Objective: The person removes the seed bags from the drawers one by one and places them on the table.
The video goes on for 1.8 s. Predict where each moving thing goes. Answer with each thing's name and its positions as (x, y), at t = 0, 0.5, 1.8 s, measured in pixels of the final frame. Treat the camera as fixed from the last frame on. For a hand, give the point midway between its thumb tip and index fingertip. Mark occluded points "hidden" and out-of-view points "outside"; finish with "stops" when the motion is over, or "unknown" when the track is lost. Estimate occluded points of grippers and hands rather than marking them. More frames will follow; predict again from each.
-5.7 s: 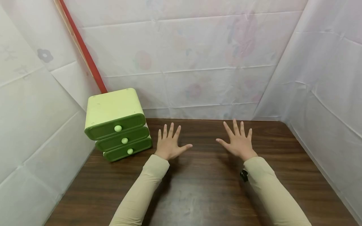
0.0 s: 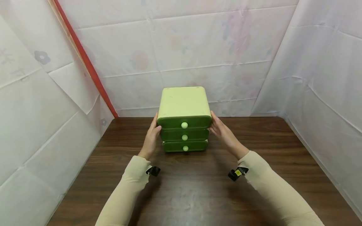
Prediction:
green three-drawer cabinet: (184, 119) hidden (199, 120)
green drawer with round knob: (184, 123) hidden (200, 125)

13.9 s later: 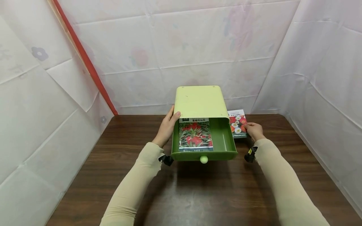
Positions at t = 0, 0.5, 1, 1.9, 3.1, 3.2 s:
seed bag with red and white poppies: (238, 124) (235, 129) (234, 129) (234, 129) (236, 133) (236, 133)
right hand: (241, 125) (236, 133) (234, 136) (235, 136) (227, 106) (222, 109)

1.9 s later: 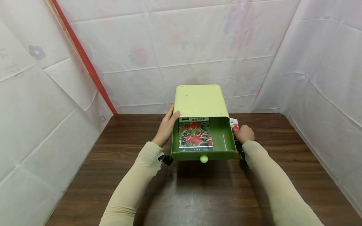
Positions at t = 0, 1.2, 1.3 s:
right hand: (235, 135) (227, 105) (222, 109)

